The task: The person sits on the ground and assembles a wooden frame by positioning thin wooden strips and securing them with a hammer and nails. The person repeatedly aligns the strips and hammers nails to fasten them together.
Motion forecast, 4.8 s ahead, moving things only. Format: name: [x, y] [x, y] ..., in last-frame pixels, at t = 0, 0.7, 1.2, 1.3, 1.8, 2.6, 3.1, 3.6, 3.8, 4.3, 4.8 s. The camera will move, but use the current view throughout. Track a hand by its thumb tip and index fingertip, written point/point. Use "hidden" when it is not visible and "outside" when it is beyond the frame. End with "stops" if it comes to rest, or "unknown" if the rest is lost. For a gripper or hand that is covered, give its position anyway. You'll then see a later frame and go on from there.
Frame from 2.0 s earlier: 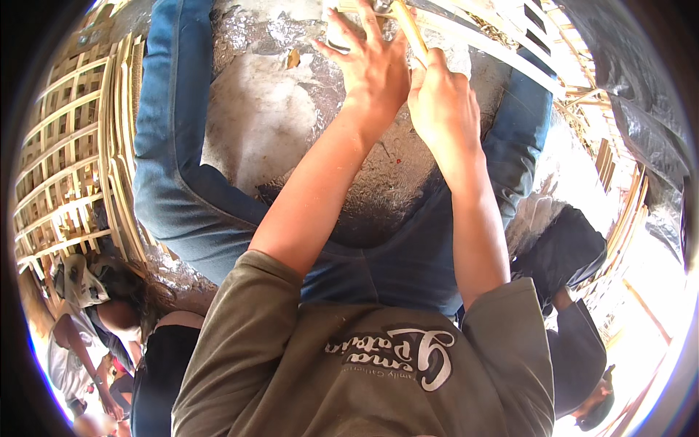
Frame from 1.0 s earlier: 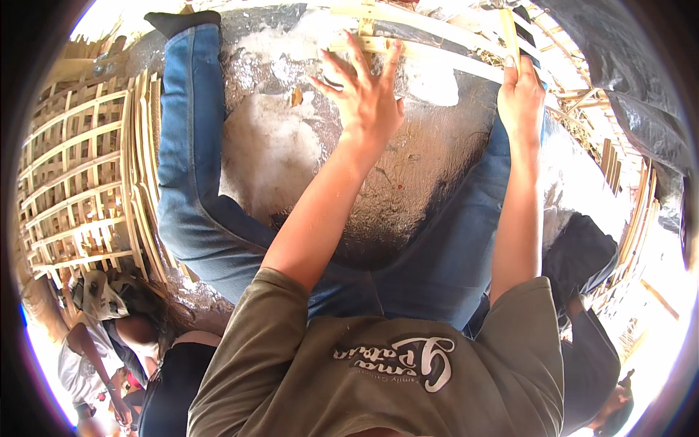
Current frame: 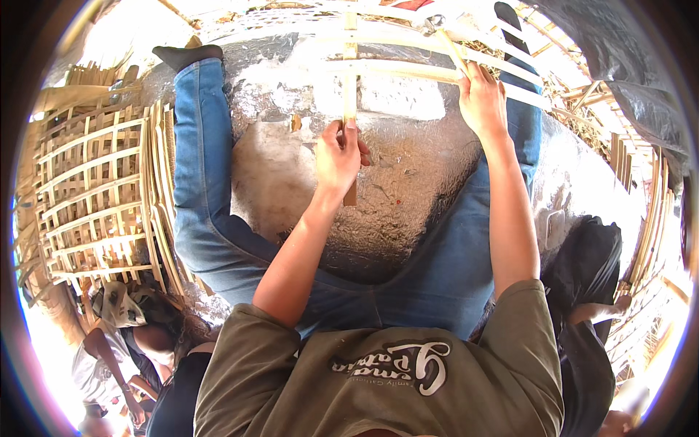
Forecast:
wooden-handled hammer: [461, 63] [460, 68] [411, 67] [397, 86] [397, 60] [476, 132] [498, 141] [504, 142] [504, 142] [471, 132] [365, 226]
left hand: [353, 120]/[355, 133] [354, 118]/[361, 134] [359, 118]/[367, 132] [360, 118]/[369, 133] [363, 114]/[370, 132] [363, 115]/[370, 130] [343, 122]/[347, 133] [323, 162]/[314, 176] [317, 168]/[303, 194] [311, 153]/[304, 161] [273, 155]/[265, 154]
right hand: [463, 74]/[469, 73] [461, 81]/[466, 75] [414, 94]/[420, 90] [405, 101]/[412, 95] [406, 84]/[411, 82] [480, 129]/[466, 143] [512, 131]/[492, 138] [521, 131]/[500, 137] [519, 128]/[498, 132] [467, 147]/[460, 140] [361, 235]/[360, 219]

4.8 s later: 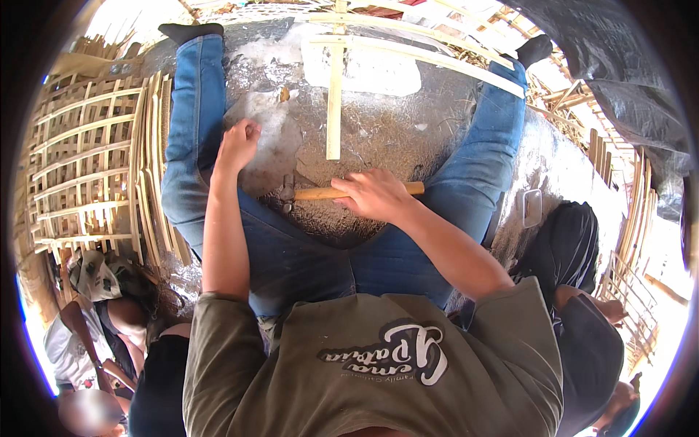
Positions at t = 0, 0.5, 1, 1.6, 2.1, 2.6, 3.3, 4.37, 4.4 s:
thin tan bamboo strip: hidden hidden hidden hidden hidden [138, 148] [346, 97] [412, 88] [412, 89]
left hand: [261, 124]/[254, 125] [268, 125]/[257, 122] [205, 134]/[166, 132] [146, 186]/[143, 189] [142, 217]/[132, 211] [140, 216]/[135, 218] [268, 112]/[264, 96] [332, 99]/[318, 67] [334, 100]/[320, 67]
right hand: [340, 200]/[339, 186] [357, 195]/[357, 172] [462, 167]/[490, 147] [473, 163]/[491, 145] [477, 165]/[495, 146] [478, 166]/[494, 147] [449, 137]/[495, 101] [446, 107]/[444, 90] [445, 107]/[445, 90]

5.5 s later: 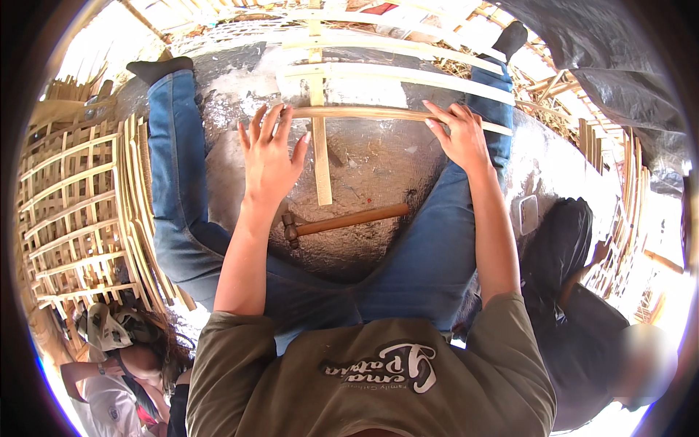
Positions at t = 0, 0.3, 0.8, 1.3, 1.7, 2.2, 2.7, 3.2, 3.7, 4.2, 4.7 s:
thin tan bamboo strip: [391, 114] [392, 116] [393, 116] [393, 116] [393, 117] [394, 117] [394, 115] [399, 128] [167, 123] [119, 204] [122, 212]
left hand: [303, 136]/[291, 109] [303, 137]/[292, 111] [306, 141]/[296, 112] [307, 141]/[298, 111] [308, 141]/[298, 111] [306, 138]/[299, 111] [307, 137]/[298, 111] [305, 134]/[295, 149] [120, 210]/[138, 213] [133, 264]/[142, 273] [127, 283]/[124, 285]
right hand: [428, 123]/[425, 104] [430, 122]/[429, 106] [434, 120]/[436, 110] [436, 120]/[442, 114] [436, 121]/[443, 115] [436, 121]/[445, 115] [439, 120]/[446, 116] [438, 125]/[442, 109] [503, 112]/[516, 88] [493, 104]/[499, 85] [482, 164]/[510, 149]

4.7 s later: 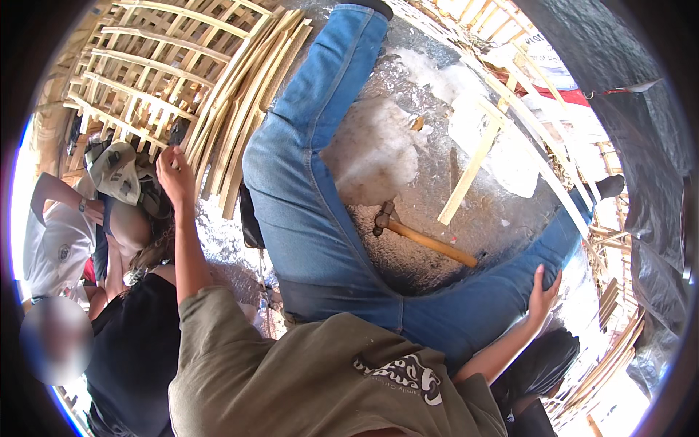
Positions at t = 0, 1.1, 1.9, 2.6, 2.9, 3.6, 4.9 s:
pale flat bamboo strip: hidden hidden [221, 83] [222, 82] [227, 79] [200, 78] [396, 87]
left hand: [178, 148]/[173, 148] [205, 167]/[198, 162] [197, 155]/[188, 150] [197, 152]/[194, 160] [205, 151]/[201, 165] [197, 156]/[195, 166] [364, 194]/[366, 184]

